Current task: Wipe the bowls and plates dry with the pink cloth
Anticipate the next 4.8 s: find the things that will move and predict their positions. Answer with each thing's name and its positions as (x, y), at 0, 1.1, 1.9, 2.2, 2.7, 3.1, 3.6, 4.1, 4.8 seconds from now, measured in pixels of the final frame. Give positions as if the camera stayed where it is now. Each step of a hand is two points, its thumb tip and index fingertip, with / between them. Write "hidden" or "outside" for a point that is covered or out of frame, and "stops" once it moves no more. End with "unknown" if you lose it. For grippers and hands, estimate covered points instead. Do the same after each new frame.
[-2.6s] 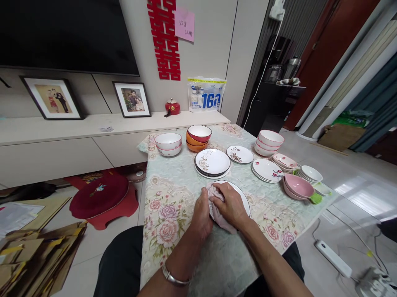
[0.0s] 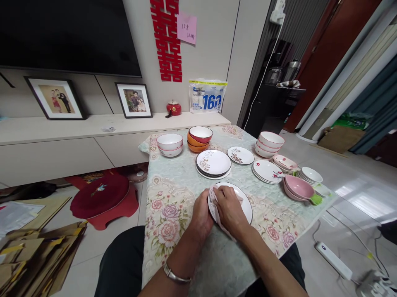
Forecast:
pink cloth: (217, 205) (220, 207) (227, 208) (224, 233) (237, 217) (235, 252) (240, 209) (241, 208) (236, 210)
left hand: (213, 187)/(215, 191) (219, 189)/(220, 188) (220, 191)/(216, 188) unknown
right hand: (219, 199)/(212, 191) (223, 196)/(216, 184) (231, 201)/(224, 192) (221, 214)/(210, 207) (239, 204)/(233, 194) (230, 227)/(224, 227) (243, 197)/(237, 192) (234, 187)/(229, 182) (234, 193)/(229, 189)

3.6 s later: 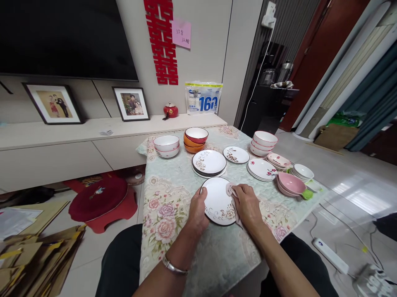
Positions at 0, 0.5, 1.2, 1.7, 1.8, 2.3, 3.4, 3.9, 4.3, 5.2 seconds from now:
white floral plate with dark rim: (220, 200) (225, 209) (222, 203) (223, 208) (223, 208) (222, 208) (224, 209) (222, 206) stops
pink cloth: (235, 205) (236, 205) (231, 207) (221, 210) (224, 209) (237, 231) (228, 232) (231, 218) (223, 226) (239, 236)
left hand: (209, 186)/(210, 184) (214, 191)/(215, 188) (207, 187)/(210, 184) (202, 187)/(216, 187) (203, 187)/(215, 187) (200, 186)/(215, 188) (201, 185)/(218, 188) (202, 186)/(213, 186) stops
right hand: (237, 194)/(232, 190) (228, 185)/(224, 180) (229, 191)/(223, 187) (214, 203)/(212, 203) (218, 198)/(215, 196) (217, 211)/(210, 208) (211, 210)/(204, 205) (228, 193)/(225, 190) (211, 205)/(204, 200) (222, 218)/(212, 219)

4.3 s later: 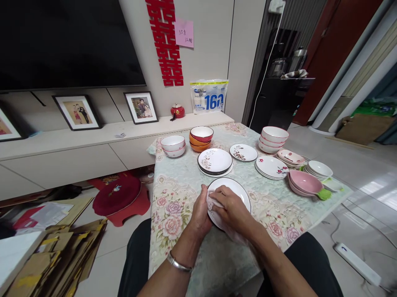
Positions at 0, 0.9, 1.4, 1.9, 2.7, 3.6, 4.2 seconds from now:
pink cloth: (228, 225) (245, 236) (222, 210) (238, 211) (249, 230) (249, 211) (246, 204)
left hand: (206, 184)/(219, 185) (206, 184)/(216, 185) (210, 184)/(221, 186) (217, 187)/(221, 187) (208, 184)/(220, 186) (211, 185)/(216, 184) (212, 184)/(216, 181)
right hand: (216, 203)/(208, 198) (227, 217)/(217, 218) (220, 197)/(213, 190) (238, 188)/(234, 185) (231, 209)/(223, 207) (244, 189)/(238, 185) (239, 187)/(236, 180)

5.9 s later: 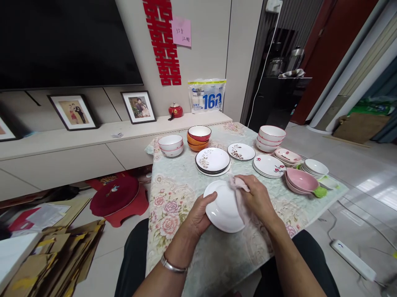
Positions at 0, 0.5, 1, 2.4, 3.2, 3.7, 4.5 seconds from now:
pink cloth: (241, 197) (220, 194) (232, 188) (219, 192) (223, 187) (232, 189) (217, 192)
left hand: (219, 194)/(222, 190) (227, 205)/(224, 188) (224, 203)/(223, 189) (226, 208)/(224, 189) (226, 208)/(225, 189) (224, 204)/(223, 189) (226, 210)/(225, 189)
right hand: (242, 188)/(232, 179) (222, 191)/(216, 186) (233, 185)/(230, 186) (221, 194)/(215, 190) (226, 188)/(222, 184) (234, 186)/(230, 186) (222, 192)/(215, 187)

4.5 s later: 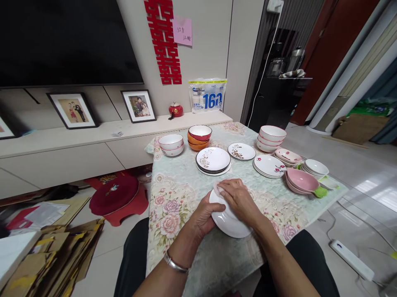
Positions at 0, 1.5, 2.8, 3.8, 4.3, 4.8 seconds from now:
pink cloth: (218, 191) (223, 189) (232, 186) (235, 187) (215, 196) (230, 187)
left hand: (228, 210)/(226, 189) (226, 208)/(224, 189) (226, 203)/(225, 189) (225, 202)/(224, 188) (228, 211)/(227, 190) (227, 207)/(224, 187)
right hand: (223, 192)/(216, 187) (226, 192)/(220, 186) (234, 187)/(230, 184) (237, 186)/(234, 184) (221, 195)/(214, 191) (233, 187)/(230, 183)

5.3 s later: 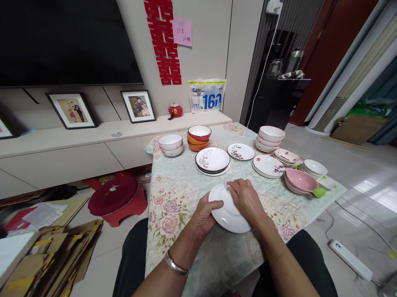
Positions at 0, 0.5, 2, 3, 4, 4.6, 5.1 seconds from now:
pink cloth: (227, 186) (220, 191) (231, 186) (217, 194) (220, 194) stops
left hand: (226, 205)/(225, 189) (227, 209)/(226, 190) (227, 206)/(225, 187) (227, 210)/(227, 191) (218, 207)/(223, 185) (218, 200)/(222, 184) (215, 190)/(224, 186)
right hand: (230, 187)/(226, 184) (224, 192)/(217, 187) (232, 186)/(229, 182) (222, 193)/(215, 189) (224, 195)/(215, 192) (226, 195)/(219, 193) (225, 196)/(220, 194)

